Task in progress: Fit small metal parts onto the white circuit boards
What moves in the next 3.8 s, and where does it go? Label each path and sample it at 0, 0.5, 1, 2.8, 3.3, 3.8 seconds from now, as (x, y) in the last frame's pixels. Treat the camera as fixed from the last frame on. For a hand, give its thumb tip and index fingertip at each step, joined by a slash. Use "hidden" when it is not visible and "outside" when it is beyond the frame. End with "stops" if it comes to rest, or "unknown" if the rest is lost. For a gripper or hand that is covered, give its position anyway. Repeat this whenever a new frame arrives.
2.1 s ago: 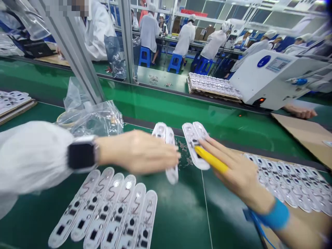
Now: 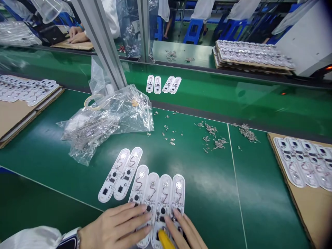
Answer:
pair of white oval circuit boards: (144, 201) (143, 208) (175, 144) (149, 74) stops
pair of white oval circuit boards: hidden hidden (249, 174) (171, 75) stops
pair of white oval circuit boards: (121, 174) (121, 174) (121, 174) hidden (187, 79) (188, 79)
left hand: (138, 241)/(150, 229) outside (167, 168)/(179, 171) unknown

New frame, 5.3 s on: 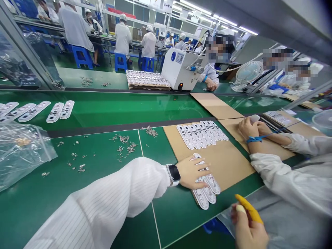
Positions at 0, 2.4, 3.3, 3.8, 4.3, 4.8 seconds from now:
three white oval circuit boards: (203, 185) (35, 225) hidden hidden outside (23, 247)
three white oval circuit boards: hidden (191, 145) (204, 192) (190, 226) (112, 213) (110, 216)
left hand: (207, 188)/(211, 173) outside/(125, 220) (211, 216)/(210, 181) outside/(201, 225) outside/(121, 223) outside/(78, 226)
right hand: (237, 204)/(232, 203) (187, 156)/(185, 145) (230, 216)/(223, 220) (203, 207)/(197, 206) (101, 182)/(108, 189) outside/(90, 208)

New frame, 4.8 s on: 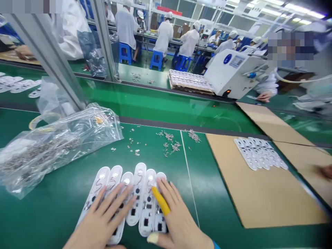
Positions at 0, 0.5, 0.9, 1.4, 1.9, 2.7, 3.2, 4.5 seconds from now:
three white oval circuit boards: (106, 201) (99, 199) stops
three white oval circuit boards: (148, 201) (140, 197) (141, 199) (142, 202) stops
pair of white oval circuit boards: hidden (246, 149) (242, 164) (248, 183) (252, 193) (253, 241) (177, 205) (169, 201)
left hand: (133, 248)/(139, 201) (163, 247)/(168, 206) unknown
right hand: (146, 248)/(150, 190) (247, 155)/(253, 148) (249, 177)/(248, 167) (262, 225)/(279, 209) (284, 238)/(287, 220) (265, 237)/(257, 245) (168, 181)/(174, 179) (187, 147)/(191, 149)

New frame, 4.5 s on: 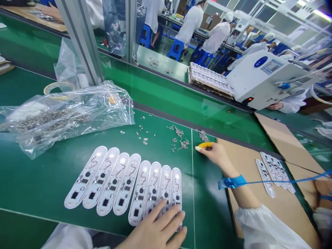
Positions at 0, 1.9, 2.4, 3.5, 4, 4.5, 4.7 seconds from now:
small metal part: (197, 147) outside (175, 191) hidden hidden hidden hidden
small metal part: hidden hidden hidden (173, 144) (159, 216) outside (163, 191)
left hand: (182, 243)/(185, 228) (179, 246)/outside (173, 232)/(179, 226) (173, 231)/(179, 225) (157, 215)/(158, 243) (161, 240)/outside (160, 236)/(169, 229)
right hand: (196, 147)/(199, 150) outside (176, 189)/(175, 193) (174, 144)/(175, 144) (164, 219)/(164, 209) (167, 226)/(168, 231) (166, 188)/(164, 191)

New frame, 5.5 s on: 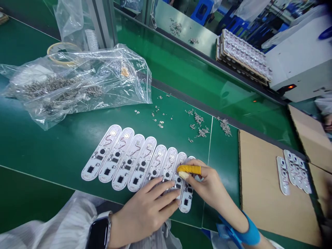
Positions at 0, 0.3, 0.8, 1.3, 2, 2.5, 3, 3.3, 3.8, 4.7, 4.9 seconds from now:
small metal part: hidden (202, 136) (201, 150) (177, 216) (170, 180) (166, 168) (165, 168) hidden hidden hidden hidden
left hand: (171, 207)/(178, 202) (170, 206)/(179, 202) (174, 209)/(187, 207) (182, 203)/(166, 231) (171, 218)/(171, 224) (164, 201)/(169, 199) (164, 199)/(169, 199) (165, 200)/(170, 199) (171, 208)/(174, 202) (171, 205)/(172, 202) (171, 210)/(172, 201)
right hand: (182, 170)/(178, 171) (202, 139)/(204, 135) (202, 153)/(202, 150) unknown

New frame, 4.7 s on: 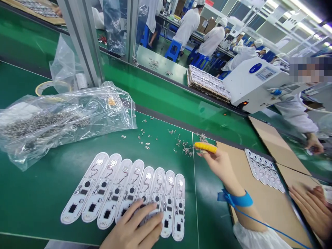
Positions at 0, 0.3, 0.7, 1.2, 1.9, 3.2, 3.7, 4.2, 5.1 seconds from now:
small metal part: hidden hidden (181, 136) outside (142, 193) hidden hidden hidden hidden
small metal part: hidden hidden hidden hidden hidden (180, 138) (178, 142) outside (128, 181)
left hand: (161, 234)/(163, 231) (161, 240)/(163, 229) (156, 242)/(166, 235) (145, 240)/outside (140, 233)/(146, 227) (140, 229)/(149, 222) (139, 235)/(153, 223) (126, 237)/outside (120, 223)/(134, 217)
right hand: (202, 152)/(196, 146) (192, 142)/(190, 139) (183, 140)/(182, 140) unknown

